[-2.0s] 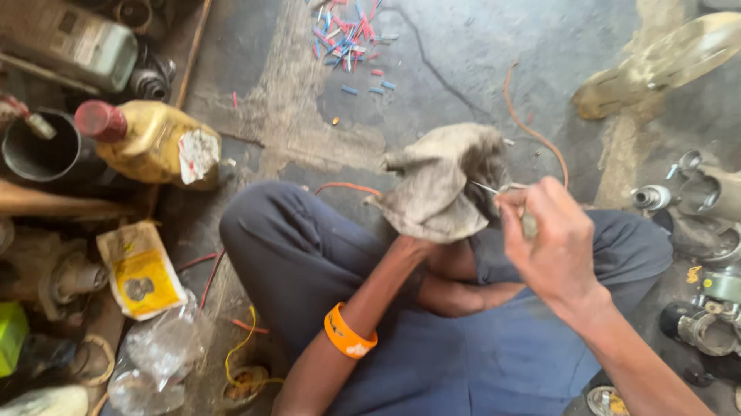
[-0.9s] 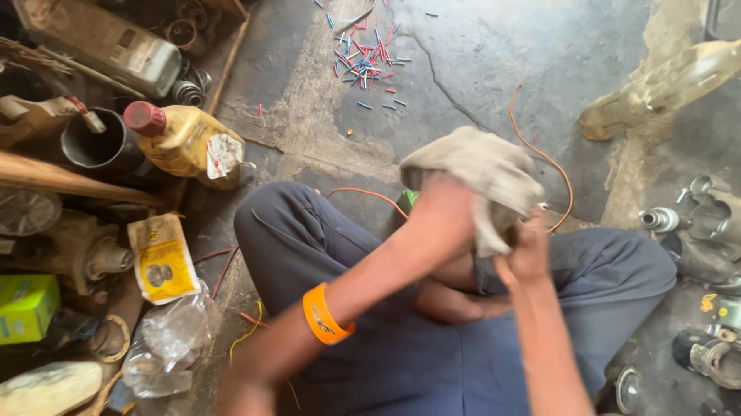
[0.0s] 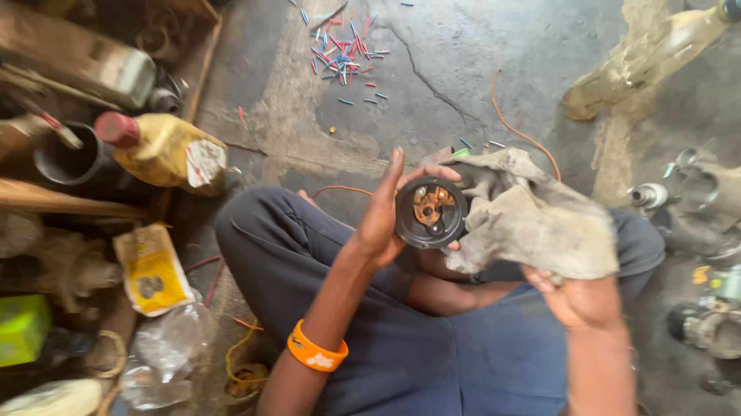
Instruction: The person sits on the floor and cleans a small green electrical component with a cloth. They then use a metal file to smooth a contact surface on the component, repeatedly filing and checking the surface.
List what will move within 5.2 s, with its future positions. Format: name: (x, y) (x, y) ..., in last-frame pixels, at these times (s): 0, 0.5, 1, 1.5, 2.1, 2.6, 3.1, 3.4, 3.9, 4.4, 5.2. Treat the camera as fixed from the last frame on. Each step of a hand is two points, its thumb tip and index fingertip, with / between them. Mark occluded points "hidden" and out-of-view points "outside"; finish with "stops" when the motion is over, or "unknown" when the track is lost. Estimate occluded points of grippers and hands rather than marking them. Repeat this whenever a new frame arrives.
grey cloth rag: (535, 222) (488, 209) (475, 195) (457, 191) (450, 188) (459, 193) (503, 205) (629, 199) (576, 172) (586, 174) (586, 174)
screwdriver with pale handle: hidden (514, 220) (375, 200) (357, 210) (359, 217) (422, 221) (468, 188) (524, 180) (582, 172) (588, 171) (544, 180)
round black housing with copper insides: (431, 213) (377, 223) (365, 214) (359, 206) (361, 215) (385, 205) (350, 183) (290, 165) (268, 191) (344, 193) (357, 156)
left hand: (395, 153)/(458, 182) (389, 174)/(445, 188) (388, 175)/(439, 180) (388, 172)/(432, 161) (393, 172)/(430, 156) (395, 158)/(428, 148) (378, 141)/(443, 159) (346, 131)/(416, 156) (331, 135)/(405, 159) (374, 165)/(421, 152) (354, 135)/(379, 138)
right hand: (569, 229)/(547, 219) (568, 238)/(569, 222) (484, 206)/(488, 195) (454, 215)/(458, 210) (442, 209)/(451, 209) (489, 212)/(496, 210) (506, 197)/(520, 178) (631, 189)/(657, 177) (600, 173)/(608, 167) (590, 173)/(597, 163) (546, 196)/(562, 177)

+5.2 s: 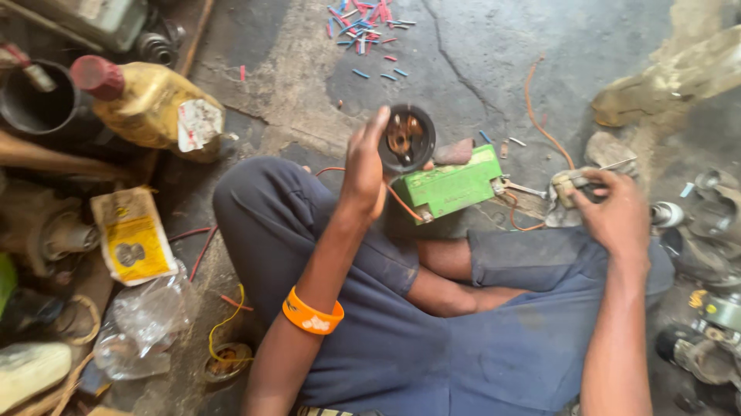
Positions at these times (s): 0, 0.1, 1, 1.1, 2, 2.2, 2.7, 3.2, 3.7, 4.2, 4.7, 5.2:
round black housing with copper insides: (404, 139) (397, 117) (381, 128) (372, 122) stops
reddish-brown sandpaper piece: (453, 151) (453, 151) (453, 151) (453, 151) hidden hidden (500, 181) (500, 191) (502, 184) (482, 186) (478, 192) (469, 194)
small silver metal contact stud: hidden hidden hidden hidden (531, 167) (529, 164) (539, 158) (521, 174) (533, 177) (511, 173) (514, 188) hidden
left hand: (385, 109)/(411, 115) (384, 89)/(402, 86) (399, 100)/(389, 82) (421, 106)/(412, 83) (479, 175)/(502, 160) (479, 190)/(476, 183) (491, 184)/(505, 150) (488, 188)/(509, 152) (490, 191)/(491, 165) (473, 192)/(478, 148) (452, 192)/(493, 169) (464, 207)/(503, 177)
right hand: (568, 192)/(586, 174) (576, 185)/(590, 174) (524, 196)/(525, 180) (522, 198)/(524, 184) (533, 169)/(538, 165) (527, 167)/(533, 163) (545, 156)/(537, 157) (534, 169)/(519, 179) (529, 184)/(528, 175) (505, 178)/(505, 163) (522, 188)/(519, 177) (481, 210)/(490, 202)

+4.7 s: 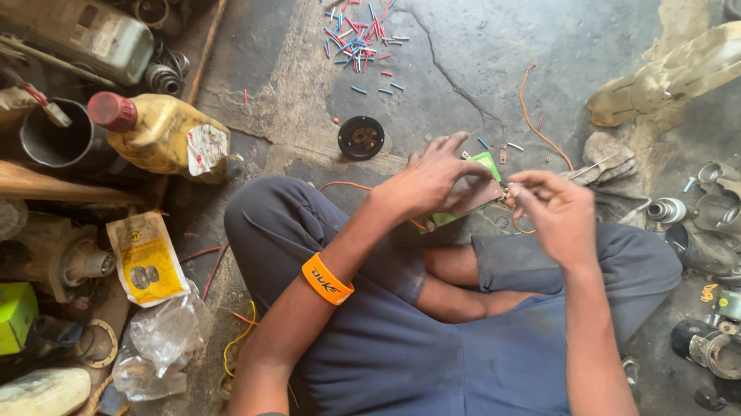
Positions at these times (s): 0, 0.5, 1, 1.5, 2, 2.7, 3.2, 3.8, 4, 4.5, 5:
reddish-brown sandpaper piece: (475, 195) (464, 196) (461, 189) (458, 189) (453, 185) (452, 186) (458, 185) (459, 184) (460, 185) (468, 190) (472, 191)
small silver metal contact stud: (509, 188) hidden hidden hidden hidden hidden hidden hidden hidden hidden (555, 177)
left hand: (451, 196)/(487, 172) (463, 211)/(497, 178) (454, 209)/(487, 173) (454, 211)/(492, 172) (449, 207)/(486, 164) (451, 212)/(491, 167) (450, 214)/(490, 170) (453, 212)/(492, 169) (451, 210)/(487, 167) (449, 211)/(486, 166) (452, 216)/(490, 175)
right hand: (516, 188)/(512, 177) (479, 211)/(486, 203) (468, 207)/(480, 201) (473, 200)/(478, 193) (470, 197)/(476, 192) (469, 200)/(477, 192) (472, 207)/(481, 201) (470, 206)/(482, 202) (471, 206)/(484, 201) (537, 183)/(520, 190) (568, 168)/(554, 181)

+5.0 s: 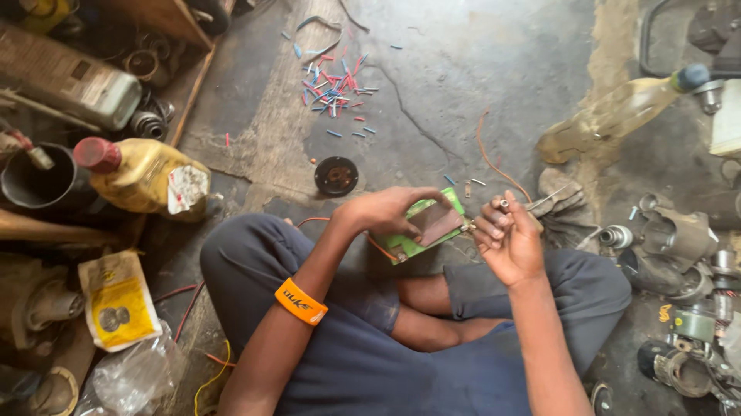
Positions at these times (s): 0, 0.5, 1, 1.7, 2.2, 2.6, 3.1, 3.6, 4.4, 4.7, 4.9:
reddish-brown sandpaper piece: (435, 222) (441, 220) (437, 223) (434, 221) (430, 217) (429, 223) (426, 220) (422, 227) (427, 222) (418, 223) (429, 228)
small silver metal contact stud: (504, 205) (471, 209) (439, 219) (437, 222) (435, 225) (443, 221) hidden hidden hidden hidden hidden
right hand: (513, 197)/(503, 208) (478, 209)/(470, 202) (442, 220)/(441, 211) (431, 221)/(437, 219) (437, 229)/(439, 220) (440, 230)/(440, 219) (432, 227)/(433, 220) (432, 227)/(432, 227) (440, 222)/(439, 218) (430, 229)/(428, 224) (448, 213)/(447, 205)

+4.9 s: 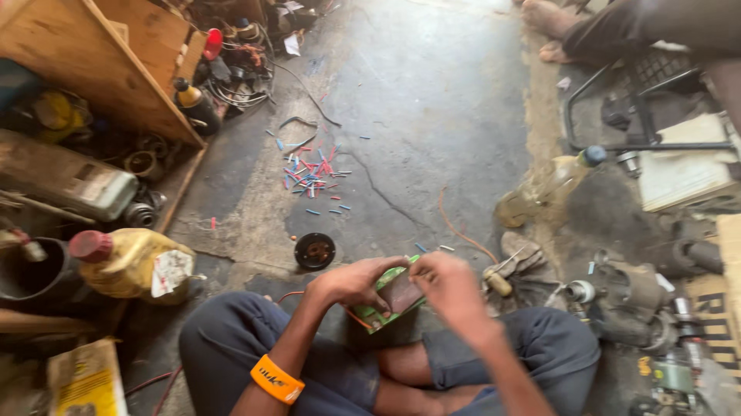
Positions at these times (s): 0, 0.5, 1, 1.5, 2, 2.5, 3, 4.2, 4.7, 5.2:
small silver metal contact stud: hidden (628, 305) (635, 328) (625, 340) (613, 344) (587, 318) (396, 289) (397, 284) (396, 284) (393, 290)
left hand: (386, 317)/(411, 261) (397, 296)/(411, 268) (402, 294)/(413, 265) (399, 297)/(412, 268) (400, 299)/(415, 269) (400, 298)/(413, 267) (394, 303)/(408, 269) (389, 311)/(410, 263) stops
right hand: (413, 277)/(412, 269) (651, 320)/(647, 311) (660, 332)/(631, 316) (647, 340)/(619, 327) (637, 346)/(616, 330) (608, 327)/(602, 313) (401, 290)/(398, 282) (397, 285)/(398, 278) (399, 281)/(401, 274) (399, 294)/(398, 287)

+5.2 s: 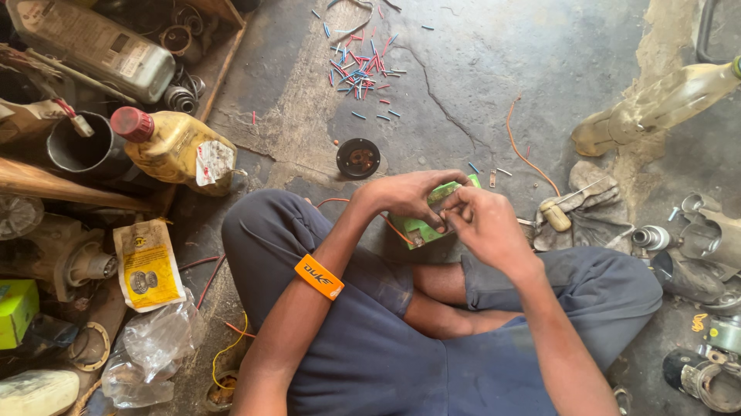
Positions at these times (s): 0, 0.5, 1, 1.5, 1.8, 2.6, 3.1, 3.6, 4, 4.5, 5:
reddish-brown sandpaper piece: (441, 213) (447, 212) (447, 207) (442, 209) (446, 213) (466, 210) (453, 209) stops
small silver metal contact stud: (445, 213) (455, 201) (448, 214) (448, 212) (455, 201) hidden hidden (457, 208) (462, 209) (458, 213) (458, 214)
right hand: (450, 218)/(450, 211) (458, 201)/(464, 195) (454, 209)/(454, 205) (451, 216)/(452, 209) (457, 202)/(464, 192) (585, 216)/(578, 192) (458, 210)/(460, 207) (461, 209)/(467, 204) (460, 214)/(463, 208) (457, 217)/(463, 208) (457, 219)/(460, 211)

